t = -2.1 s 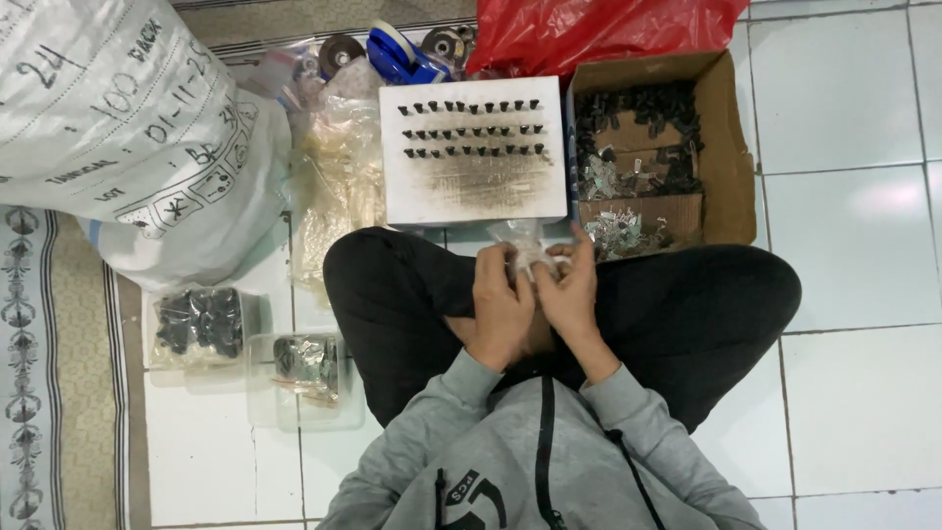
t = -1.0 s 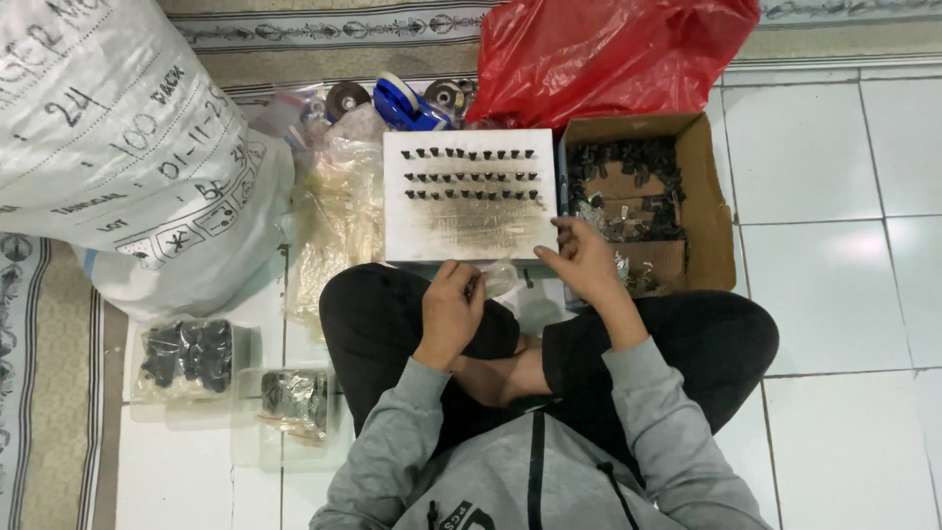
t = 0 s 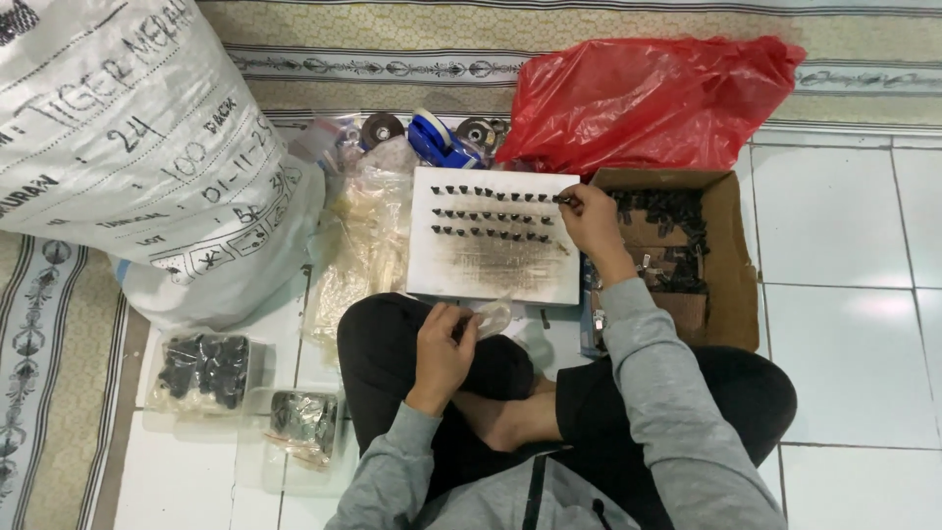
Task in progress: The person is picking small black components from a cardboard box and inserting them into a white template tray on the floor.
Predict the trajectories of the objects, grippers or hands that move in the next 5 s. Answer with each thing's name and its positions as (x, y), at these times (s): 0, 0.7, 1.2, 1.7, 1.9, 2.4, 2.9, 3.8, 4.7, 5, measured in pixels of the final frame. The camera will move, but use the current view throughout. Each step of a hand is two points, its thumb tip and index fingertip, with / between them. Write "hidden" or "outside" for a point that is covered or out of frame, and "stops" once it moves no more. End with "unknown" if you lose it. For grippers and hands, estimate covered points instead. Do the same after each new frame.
small clear plastic bag: (493, 315) (506, 280) (506, 281) (491, 278) (490, 276) (483, 293) (487, 289) (478, 290) stops
small black clip: (570, 200) (518, 263) hidden hidden hidden hidden hidden hidden hidden hidden
small black clip: (543, 238) (543, 238) (543, 238) (543, 238) (543, 238) (543, 238) (543, 238) (543, 238) (534, 218) (539, 220)
small black clip: (545, 219) (545, 219) (545, 219) (545, 219) (545, 219) (545, 219) (545, 222) (488, 275) hidden hidden
left hand: (477, 318)/(473, 319) (498, 276)/(496, 276) (489, 279)/(491, 278) (473, 278)/(474, 276) (473, 276)/(474, 275) (471, 283)/(474, 281) (466, 286)/(468, 284) (464, 283)/(466, 279) (450, 294)/(451, 285) (450, 289)/(451, 281)
right hand: (563, 207)/(561, 196) (516, 263)/(515, 253) (544, 246)/(539, 234) (545, 197)/(538, 189) (528, 214)/(526, 198) (488, 294)/(482, 292) (539, 257)/(546, 207) (488, 284)/(482, 267) (528, 226)/(523, 215) (538, 227)/(536, 218)

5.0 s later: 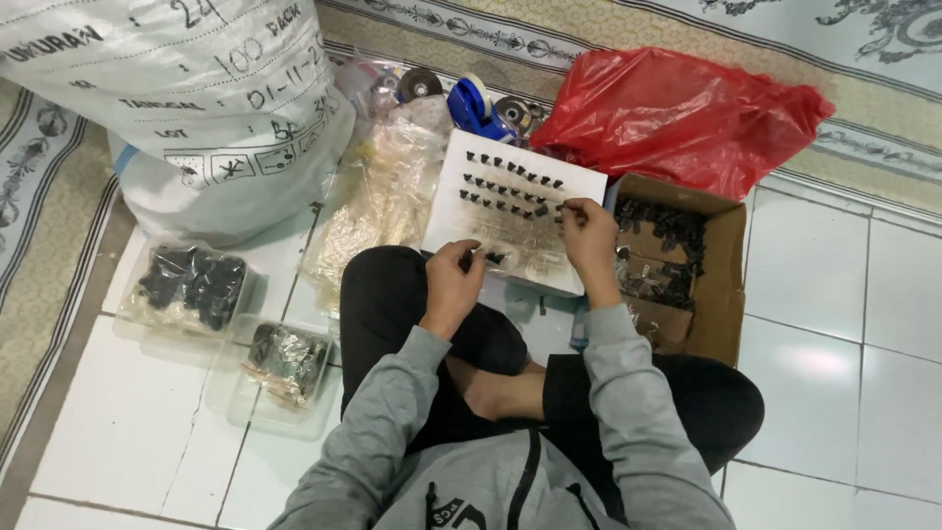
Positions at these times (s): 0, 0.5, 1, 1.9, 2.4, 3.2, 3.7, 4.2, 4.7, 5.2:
small black clip: (528, 215) (528, 215) (528, 215) (539, 226) (534, 238) hidden hidden hidden hidden hidden
pair of small black clips: (552, 183) (552, 183) (552, 183) (552, 183) (552, 183) (552, 183) (550, 186) (510, 243) hidden hidden
right hand: (568, 212)/(567, 204) (498, 261)/(489, 248) (520, 218)/(554, 205) (527, 234)/(538, 222) (527, 246)/(531, 234) (549, 221)/(570, 179) (543, 197)/(542, 184) (501, 250)/(498, 236) (506, 263)/(509, 245) (515, 236)/(542, 204)

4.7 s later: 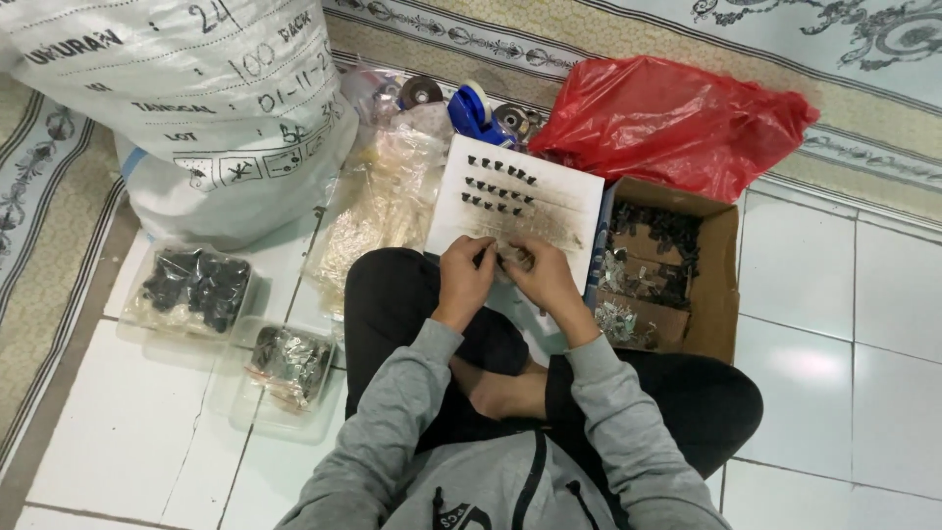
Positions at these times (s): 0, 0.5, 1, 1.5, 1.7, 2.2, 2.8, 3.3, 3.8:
small clear plastic bag: (502, 256) (491, 255) (487, 252) (485, 246) (488, 251) (488, 248) (482, 242) (477, 246) (483, 254)
small black clip: (517, 211) (517, 211) (530, 207) (501, 242) hidden hidden hidden hidden hidden
bunch of small black clips: (521, 174) (521, 174) (521, 174) (521, 174) (521, 174) (521, 174) (519, 164) (483, 239) hidden
left hand: (490, 247)/(493, 240) (469, 252)/(473, 236) (468, 246)/(469, 233) (471, 236)/(474, 231) (472, 238)/(476, 232) (469, 238)/(474, 232) (461, 230)/(465, 224) (466, 228)/(469, 224) (468, 242)/(472, 233)
right hand: (508, 261)/(509, 243) (516, 234)/(541, 204) (519, 213)/(525, 201) (487, 248)/(488, 231) (494, 250)/(502, 227) (532, 193)/(541, 170) (512, 171)/(509, 160) (479, 243)/(471, 230) (493, 241)/(492, 231)

